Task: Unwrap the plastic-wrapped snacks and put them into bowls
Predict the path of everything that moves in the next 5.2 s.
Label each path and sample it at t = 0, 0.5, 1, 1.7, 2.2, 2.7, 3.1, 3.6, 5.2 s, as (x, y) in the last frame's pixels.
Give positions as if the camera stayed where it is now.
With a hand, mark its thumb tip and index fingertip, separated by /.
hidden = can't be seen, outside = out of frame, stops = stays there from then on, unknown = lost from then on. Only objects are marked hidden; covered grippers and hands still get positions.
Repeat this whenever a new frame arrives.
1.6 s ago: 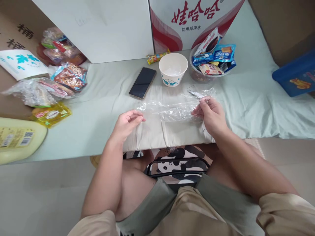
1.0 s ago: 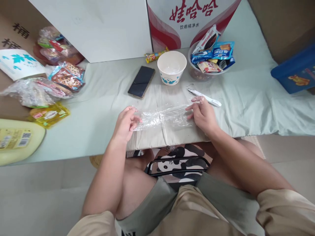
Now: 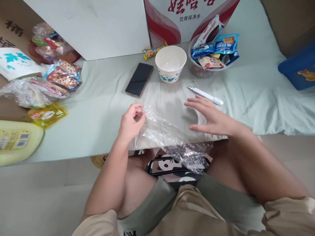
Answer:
clear plastic wrap sheet: (170, 139) (170, 117) (169, 115) (169, 122) (169, 119) (169, 120) (172, 106) (174, 120) hidden
red snack packet: (50, 88) (50, 88) (50, 88) (50, 88) (50, 88) (50, 88) (50, 88) (50, 88) (51, 98)
left hand: (145, 117)/(143, 108) (147, 105)/(153, 101) (158, 114)/(158, 112) (159, 118)/(155, 111) (162, 114)/(163, 112) (153, 113)/(154, 118) (157, 112)/(151, 109) (174, 118)/(173, 120) unknown
right hand: (186, 132)/(180, 109) (178, 113)/(180, 112) (179, 110)/(175, 107) (173, 119)/(175, 98) (172, 115)/(168, 113) (187, 105)/(182, 116) (181, 108)/(184, 105) (174, 120)/(178, 114) (72, 105)/(64, 102)

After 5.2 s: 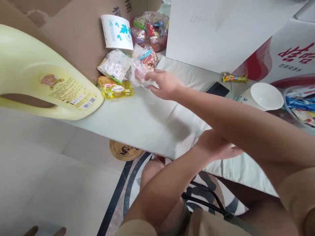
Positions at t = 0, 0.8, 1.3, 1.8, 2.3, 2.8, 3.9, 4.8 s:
clear plastic wrap sheet: (140, 73) (251, 129) (249, 118) (242, 114) (249, 139) (252, 134) (237, 156) (251, 154)
red snack packet: (141, 74) (281, 133) (269, 121) (256, 118) (256, 140) (253, 134) (241, 142) outside
white utility knife: hidden (292, 139) (301, 135) (281, 142) (314, 147) stops
right hand: (152, 89)/(145, 82) (276, 144)/(269, 138) (291, 144)/(271, 144) (269, 144)/(255, 138) (264, 148)/(261, 132) (289, 148)/(289, 147) (267, 156)/(260, 141) outside

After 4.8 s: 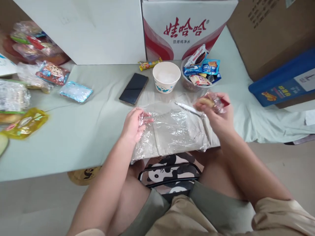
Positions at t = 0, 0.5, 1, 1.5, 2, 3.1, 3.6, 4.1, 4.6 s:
clear plastic wrap sheet: (170, 131) (165, 132) (152, 132) (161, 129) (163, 140) (156, 136) (158, 120) (163, 121) (163, 129)
red snack packet: (213, 103) (206, 66) (210, 66) stops
left hand: (145, 111)/(142, 112) (147, 113)/(144, 115) (125, 108)/(123, 106) (149, 135)/(149, 118) (133, 119)/(134, 117) (141, 121)/(140, 109) (119, 95)/(140, 101) (153, 117)/(155, 111) (153, 118)/(149, 120)
right hand: (200, 106)/(207, 97) (210, 60)/(217, 64) (171, 137)/(159, 124) (177, 127)/(177, 129) (188, 127)/(193, 128) (188, 114)/(187, 113) (159, 124)/(163, 125) (171, 116)/(166, 110) (174, 117)/(174, 112)

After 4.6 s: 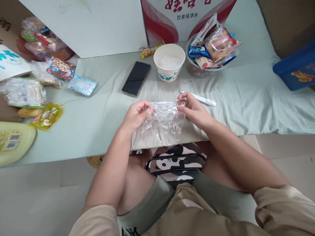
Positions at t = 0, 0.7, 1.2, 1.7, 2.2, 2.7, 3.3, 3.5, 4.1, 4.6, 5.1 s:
clear plastic wrap sheet: (165, 119) (165, 103) (166, 118) (171, 96) (166, 118) (177, 82) hidden hidden hidden hidden hidden
red snack packet: (221, 44) (221, 44) (221, 44) (221, 44) (221, 44) (221, 44) (221, 44) (221, 44) (255, 28) (267, 14) outside
clear bowl of snack packets: (209, 55) (209, 55) (209, 55) (209, 55) (209, 55) (209, 55) (209, 55) (209, 55) (238, 40) (248, 28) (269, 5)
left hand: (154, 109)/(151, 110) (159, 110)/(157, 103) (146, 106)/(149, 116) (159, 107)/(155, 107) (165, 114)/(168, 119) (151, 97)/(152, 108) (151, 101)/(152, 113) (154, 104)/(153, 115) (157, 103)/(155, 114) (195, 86)/(192, 92) unknown
right hand: (176, 107)/(177, 101) (171, 108)/(174, 110) (184, 102)/(183, 114) (179, 100)/(185, 103) (168, 116)/(171, 106) (171, 88)/(183, 91) (163, 52)/(160, 54) (193, 81)/(197, 53) (232, 59)/(232, 53) (236, 64)/(240, 44) (246, 51)/(248, 35)

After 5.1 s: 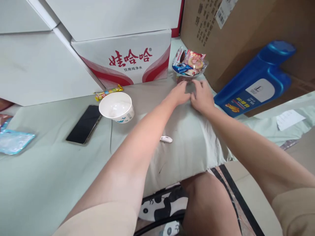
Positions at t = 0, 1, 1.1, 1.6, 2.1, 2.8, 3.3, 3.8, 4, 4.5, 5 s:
red snack packet: (195, 60) (152, 35) (152, 35) hidden hidden hidden hidden hidden hidden hidden hidden
clear bowl of snack packets: (189, 67) (166, 54) stops
pink plastic bowl: (5, 105) (5, 105) (5, 105) (5, 105) outside outside outside (130, 102) (178, 107) (175, 98) (175, 98)
yellow snack packet: hidden hidden hidden hidden hidden hidden hidden (72, 111) (72, 111) (72, 111) (43, 116)
clear plastic wrap sheet: hidden hidden hidden hidden hidden hidden hidden (72, 111) (72, 111) (72, 111) (44, 114)
bunch of plastic-wrapped snacks: outside outside outside outside outside outside (4, 127) stops
right hand: (191, 93)/(189, 81) (192, 135)/(188, 126) (187, 140)/(184, 133) (5, 143)/(9, 139) unknown

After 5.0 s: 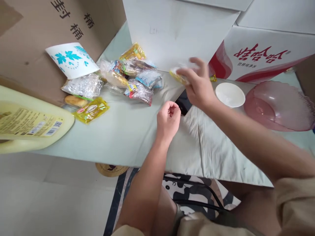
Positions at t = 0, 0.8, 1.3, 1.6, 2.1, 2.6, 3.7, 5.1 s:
white utility knife: hidden (236, 127) (229, 135) (253, 129) (255, 125) stops
yellow snack packet: (181, 75) (204, 109) (207, 115) (205, 122) (217, 130) (218, 134) (267, 116) (282, 110)
clear plastic wrap sheet: (182, 73) (204, 111) (207, 115) (205, 122) (212, 128) (214, 143) (214, 143) (197, 149)
left hand: (178, 109)/(179, 110) (211, 116)/(199, 106) (215, 119)/(200, 109) (205, 126)/(204, 118) (185, 122)/(190, 113) (199, 143)/(199, 146) (199, 124)/(193, 123) (171, 118)/(172, 116)
right hand: (188, 85)/(176, 78) (242, 133)/(238, 130) (234, 138)/(229, 144) (236, 136)/(233, 125) (251, 135)/(246, 131) (231, 153)/(225, 154) (279, 119)/(266, 125) (226, 143)/(222, 141)

